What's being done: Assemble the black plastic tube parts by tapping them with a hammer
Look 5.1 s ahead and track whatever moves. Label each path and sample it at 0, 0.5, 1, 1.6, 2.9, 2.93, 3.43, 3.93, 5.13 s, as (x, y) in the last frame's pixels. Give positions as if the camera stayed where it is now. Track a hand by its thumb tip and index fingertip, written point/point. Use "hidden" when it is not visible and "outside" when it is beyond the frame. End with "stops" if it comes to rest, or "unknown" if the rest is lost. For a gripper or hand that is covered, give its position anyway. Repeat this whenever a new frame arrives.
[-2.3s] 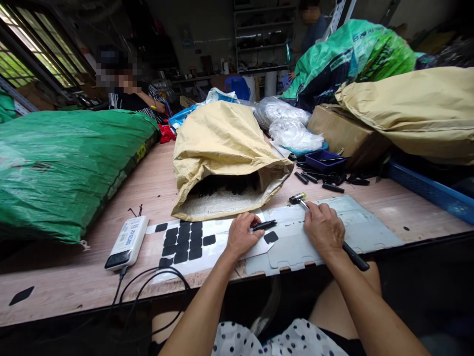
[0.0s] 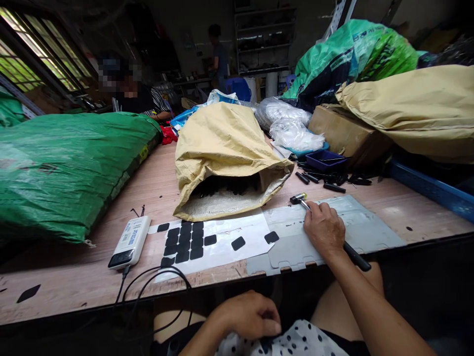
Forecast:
small hammer with black handle: (305, 206) (305, 206) (305, 206) (305, 205) (285, 225) (288, 222) (307, 198) stops
black plastic tube: hidden hidden (242, 198) (266, 230) (264, 231) (264, 231) (264, 229) (262, 221) hidden
left hand: (278, 325)/(279, 322) (245, 188)/(243, 188) (242, 202)/(240, 202) (266, 234)/(265, 229) (264, 236)/(263, 233) (264, 236)/(263, 233) (268, 233)/(264, 230) (262, 224)/(262, 225) (279, 325)/(280, 316)
right hand: (310, 212)/(308, 203) (310, 211)/(308, 203) (309, 210)/(308, 204) (309, 211)/(308, 204) (295, 234)/(285, 221) (298, 230)/(288, 217) (313, 203)/(310, 195) (312, 203)/(311, 198) (312, 203)/(313, 200)

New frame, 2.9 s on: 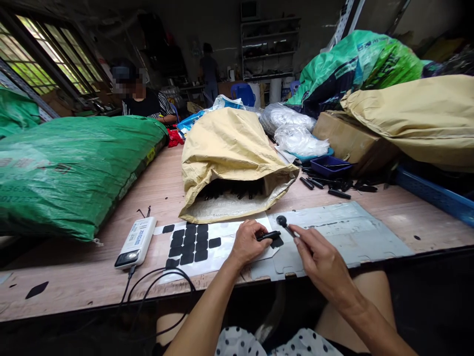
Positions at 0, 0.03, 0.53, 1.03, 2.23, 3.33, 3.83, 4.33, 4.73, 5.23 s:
small hammer with black handle: (290, 230) (293, 227) (311, 203) (311, 203) (312, 203) (312, 204) (313, 205) (312, 204) (307, 213) (285, 232)
black plastic tube: (269, 235) (269, 235) (269, 234) (267, 226) hidden hidden hidden hidden hidden hidden
black plastic tube: hidden hidden hidden hidden hidden hidden (262, 221) (267, 232) stops
left hand: (269, 241)/(268, 238) (269, 240)/(268, 237) (272, 237)/(268, 235) (267, 228)/(267, 230) (283, 334)/(284, 325) (242, 201)/(240, 200) (263, 224)/(261, 221) (270, 237)/(268, 232) stops
right hand: (300, 240)/(290, 226) (303, 236)/(294, 223) (318, 209)/(315, 201) (316, 209)/(316, 204) (317, 209)/(317, 206) (317, 209)/(318, 207) (317, 208)/(317, 207) (316, 208)/(316, 205) (312, 219)/(306, 209) (295, 239)/(284, 226)

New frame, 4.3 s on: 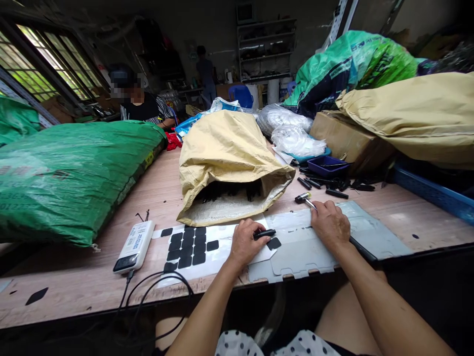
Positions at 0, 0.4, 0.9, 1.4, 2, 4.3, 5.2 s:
small hammer with black handle: (310, 204) (304, 213) (282, 233) (272, 235) (312, 207) (307, 203) (307, 202)
left hand: (268, 238)/(265, 233) (268, 238)/(265, 233) (268, 238)/(265, 233) (269, 239)/(264, 235) (267, 240)/(265, 234) (299, 353)/(296, 351) unknown
right hand: (314, 208)/(314, 205) (309, 219)/(303, 210) (292, 240)/(281, 227) (283, 240)/(272, 228) (318, 212)/(314, 204) (312, 207)/(310, 199) (312, 206)/(310, 199)

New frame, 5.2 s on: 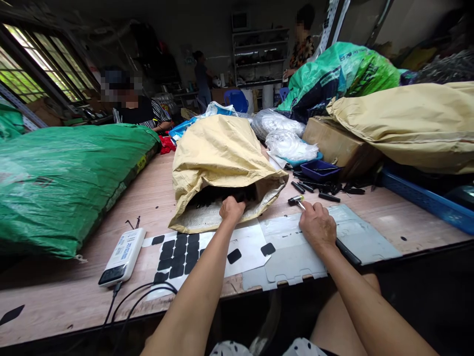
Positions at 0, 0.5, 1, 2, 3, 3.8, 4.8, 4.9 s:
small hammer with black handle: (301, 207) (302, 206) (305, 207) (271, 245) (311, 226) stops
right hand: (306, 211)/(304, 203) (305, 211)/(304, 203) (308, 213)/(304, 203) (282, 252)/(269, 238) (267, 230)/(263, 229) (268, 231)/(263, 231) (262, 235)/(262, 236) (262, 236)/(263, 238)

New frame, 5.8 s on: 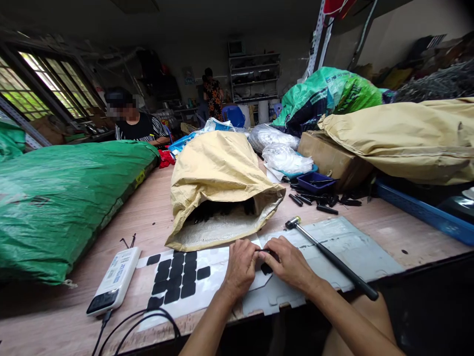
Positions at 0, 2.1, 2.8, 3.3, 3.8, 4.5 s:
small hammer with black handle: (311, 239) (305, 233) (303, 235) (303, 231) (280, 253) (270, 264)
right hand: (263, 251)/(268, 256) (295, 230)/(296, 224) (295, 230)/(295, 223) (307, 236)/(306, 235) (288, 257)/(280, 250) (282, 269)/(269, 254)

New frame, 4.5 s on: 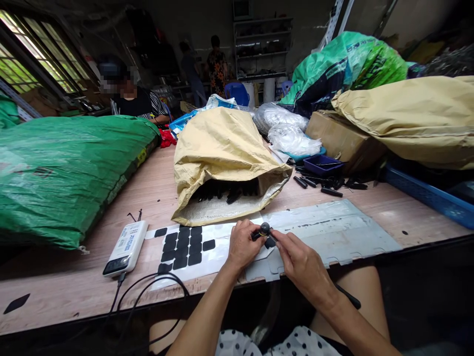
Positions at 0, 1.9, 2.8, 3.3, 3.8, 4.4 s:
small hammer with black handle: (273, 237) (305, 212) (306, 212) (306, 211) (285, 235) (278, 234)
black plastic tube: hidden hidden (240, 200) (266, 235) (265, 237) (262, 237)
left hand: (265, 237)/(265, 232) (262, 312)/(261, 295) (243, 207)/(240, 207) (263, 241)/(264, 236) stops
right hand: (284, 243)/(272, 229) (309, 216)/(307, 208) (309, 216)/(307, 209) (311, 214)/(307, 208) (292, 245)/(280, 230) (289, 242)/(276, 228)

